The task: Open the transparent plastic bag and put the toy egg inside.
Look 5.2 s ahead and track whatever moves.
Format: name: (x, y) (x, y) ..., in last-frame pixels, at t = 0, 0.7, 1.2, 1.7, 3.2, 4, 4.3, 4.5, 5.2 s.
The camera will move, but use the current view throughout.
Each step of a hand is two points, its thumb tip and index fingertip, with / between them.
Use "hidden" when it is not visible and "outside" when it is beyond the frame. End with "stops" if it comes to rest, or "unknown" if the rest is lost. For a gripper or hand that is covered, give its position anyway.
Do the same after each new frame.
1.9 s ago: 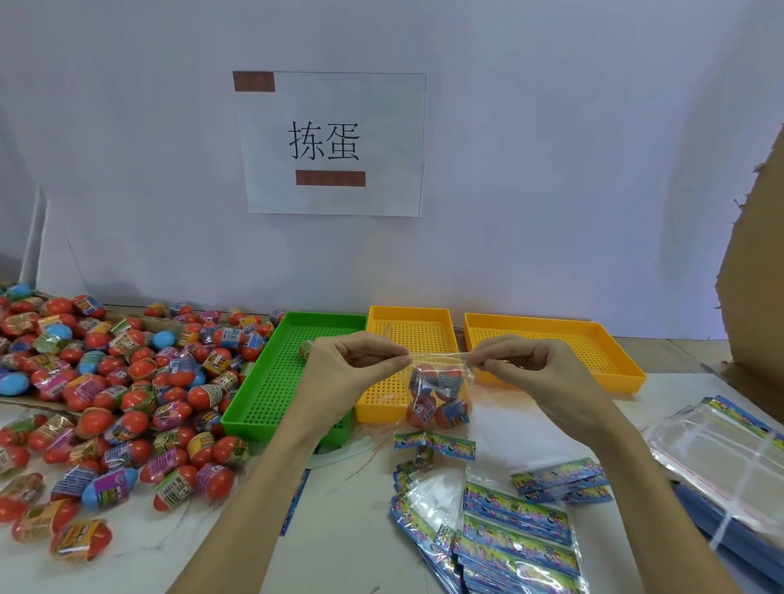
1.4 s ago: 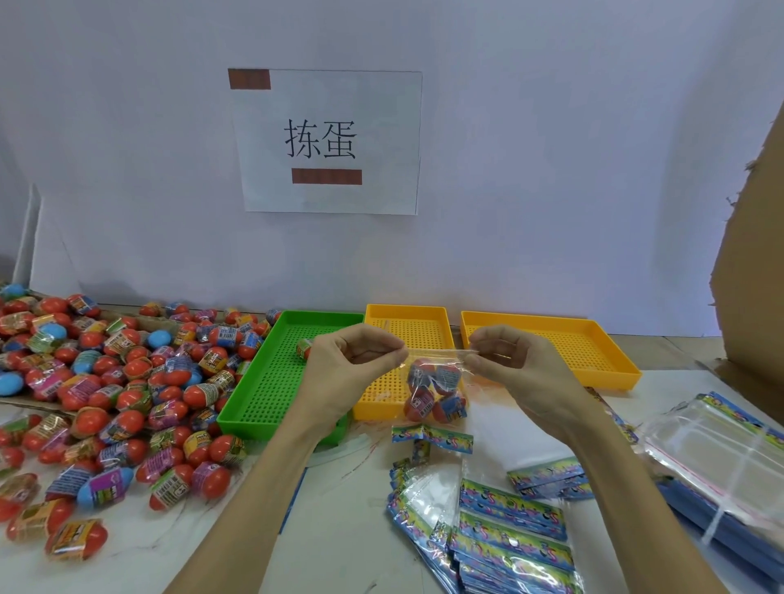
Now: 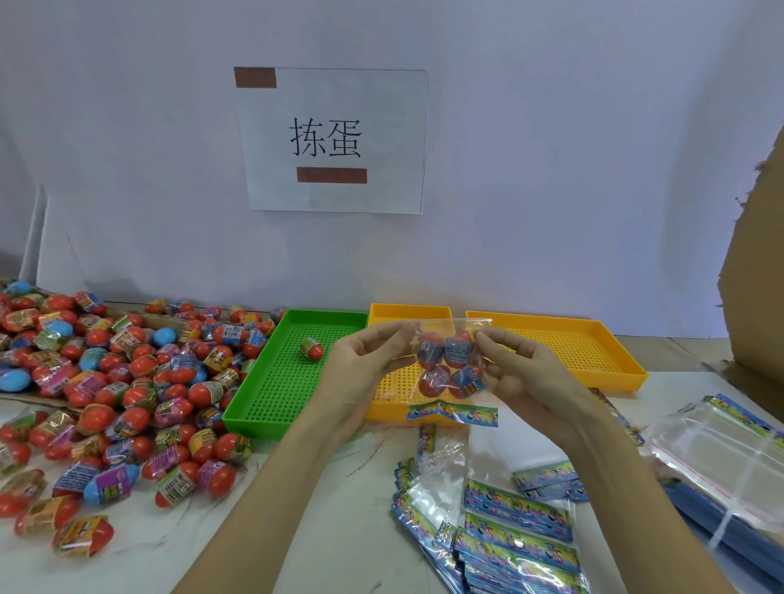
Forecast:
clear plastic bag filled with toy eggs: (450, 370) (445, 382) (451, 380) (451, 369) (448, 367) (442, 334) (437, 334) (437, 324) (445, 351)
left hand: (410, 329)/(416, 327) (423, 338)/(421, 341) (428, 339)/(430, 343) (421, 346)/(423, 328) (416, 338)/(420, 340) (434, 368)/(420, 330) (431, 378)/(418, 330) (421, 365)/(417, 317) (417, 325)/(414, 328)
right hand: (477, 343)/(468, 338) (476, 333)/(462, 335) (473, 336)/(458, 338) (470, 338)/(470, 347) (484, 338)/(470, 346) (481, 337)/(472, 346) (478, 333)/(474, 336) (479, 329)/(469, 323) (443, 361)/(436, 337)

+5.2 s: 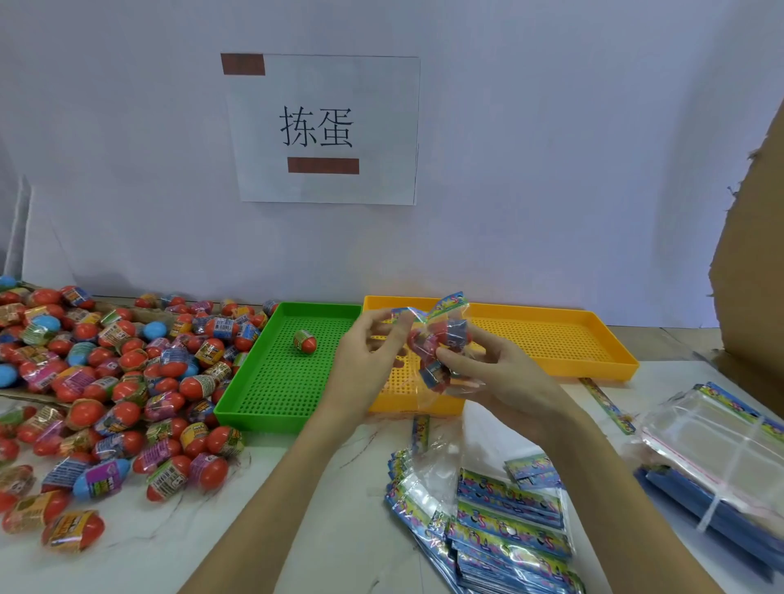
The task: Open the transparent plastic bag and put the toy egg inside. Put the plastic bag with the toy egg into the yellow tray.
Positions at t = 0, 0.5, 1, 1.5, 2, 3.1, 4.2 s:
clear plastic bag filled with toy eggs: (437, 342) (431, 309) (438, 313) (452, 336) (702, 345) stops
clear plastic bag with colorful header: hidden hidden hidden hidden (524, 437) (516, 421) (430, 383)
left hand: (409, 316)/(407, 320) (398, 312)/(401, 320) (404, 339)/(406, 341) (417, 353)/(413, 349) (404, 346)/(405, 349) (410, 351)/(407, 356) (411, 346)/(413, 324)
right hand: (436, 352)/(429, 329) (463, 320)/(439, 321) (449, 322)/(440, 317) (443, 337)/(440, 338) (490, 312)/(469, 307) (494, 394)/(499, 394) (446, 335)/(446, 321)

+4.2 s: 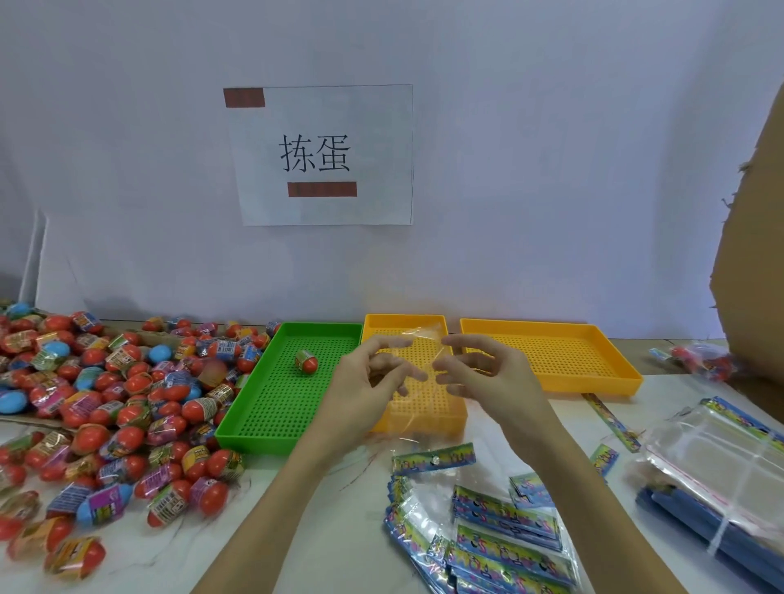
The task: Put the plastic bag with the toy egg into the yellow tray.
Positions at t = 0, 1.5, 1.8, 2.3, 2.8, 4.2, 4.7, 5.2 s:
clear plastic bag with colorful header: (425, 404) (417, 394) (408, 391) (411, 376) (413, 372) (373, 345) (380, 355) (389, 366)
left hand: (408, 365)/(410, 343) (439, 372)/(429, 345) (410, 356)/(406, 365) (405, 363)/(397, 346) (392, 349)/(389, 347) (341, 365)/(340, 356) unknown
right hand: (442, 354)/(443, 340) (449, 348)/(447, 337) (430, 359)/(428, 374) (443, 359)/(439, 367) (441, 362)/(428, 369) (279, 358)/(256, 344) unknown

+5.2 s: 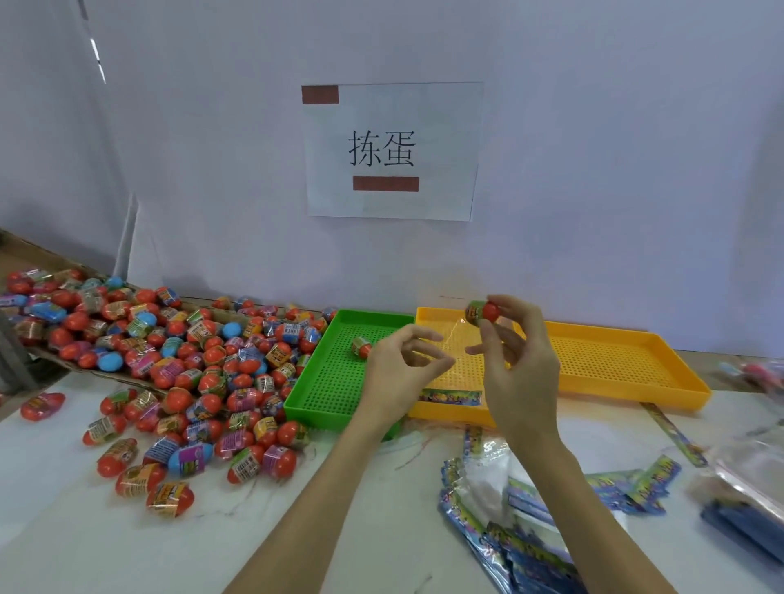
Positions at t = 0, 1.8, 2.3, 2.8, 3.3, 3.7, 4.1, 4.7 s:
clear plastic bag with colorful header: (453, 355) (464, 356) (454, 364) (443, 373) (454, 372) (451, 379) (450, 383) (455, 374)
red toy egg with green wrapper: (363, 348) (363, 348) (421, 335) (493, 318) (489, 329) (479, 345) (466, 357) (466, 368)
left hand: (457, 357)/(444, 339) (416, 364)/(420, 338) unknown
right hand: (484, 323)/(492, 300) (367, 329)/(353, 316) unknown

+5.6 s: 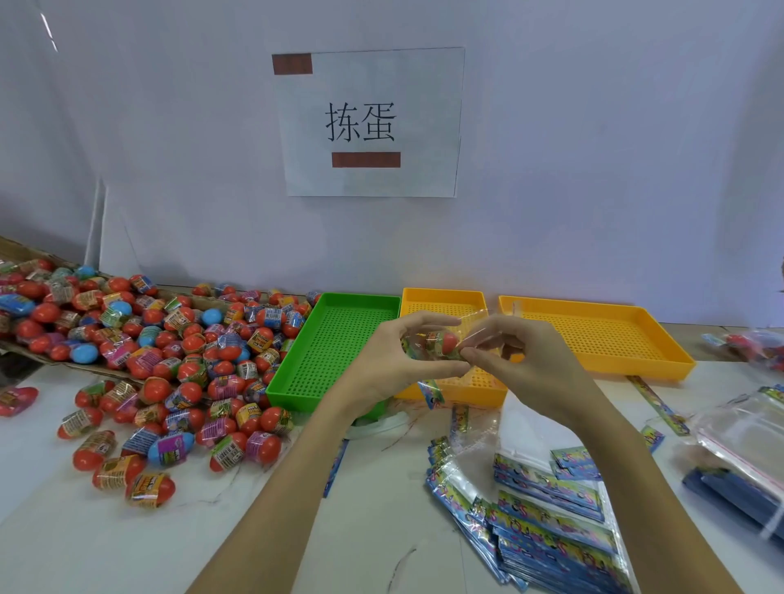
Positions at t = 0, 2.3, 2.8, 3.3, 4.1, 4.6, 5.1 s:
clear plastic bag with colorful header: (451, 350) hidden (434, 333) (426, 343) (410, 342) (413, 327) (416, 314)
red toy egg with blue wrapper: hidden hidden (475, 283) (445, 311) (401, 331) hidden hidden

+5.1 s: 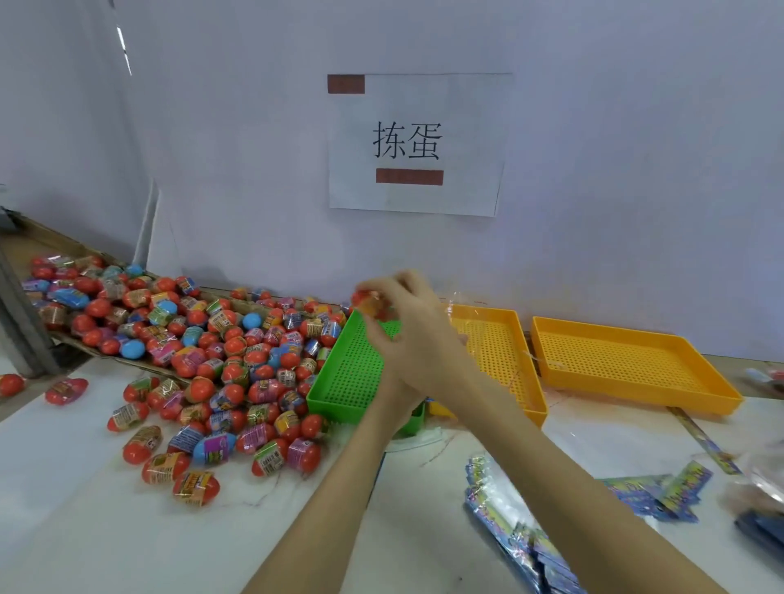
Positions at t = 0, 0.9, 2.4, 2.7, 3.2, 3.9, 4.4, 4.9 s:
clear plastic bag with colorful header: (456, 331) (471, 361) (472, 361) (477, 362) (481, 359) (481, 357) (494, 373) (506, 381)
red toy egg with green wrapper: hidden (471, 379) (476, 378) (486, 382) (488, 378) (494, 372) (514, 387) (526, 397)
red toy egg with green wrapper: hidden hidden hidden (464, 377) (466, 374) (465, 370) (481, 386) (492, 396)
red toy egg with blue wrapper: hidden (456, 349) (453, 345) (461, 345) (465, 343) (464, 341) (476, 353) (486, 362)
red toy egg with orange wrapper: (371, 303) (505, 327) (489, 344) (498, 347) (501, 345) (488, 337) (506, 349) (517, 358)
left hand: (444, 349)/(446, 340) (492, 356)/(486, 324) (490, 344)/(494, 322) (500, 337)/(500, 318) (494, 333)/(487, 331) (470, 322)/(467, 316) (468, 320)/(465, 316) (477, 328)/(472, 327)
right hand: (368, 314)/(360, 286) (508, 337)/(504, 315) (499, 361)/(490, 328) (499, 353)/(499, 338) (494, 356)/(497, 339) (521, 328)/(531, 313) (531, 334)/(526, 331) (542, 331)/(530, 347)

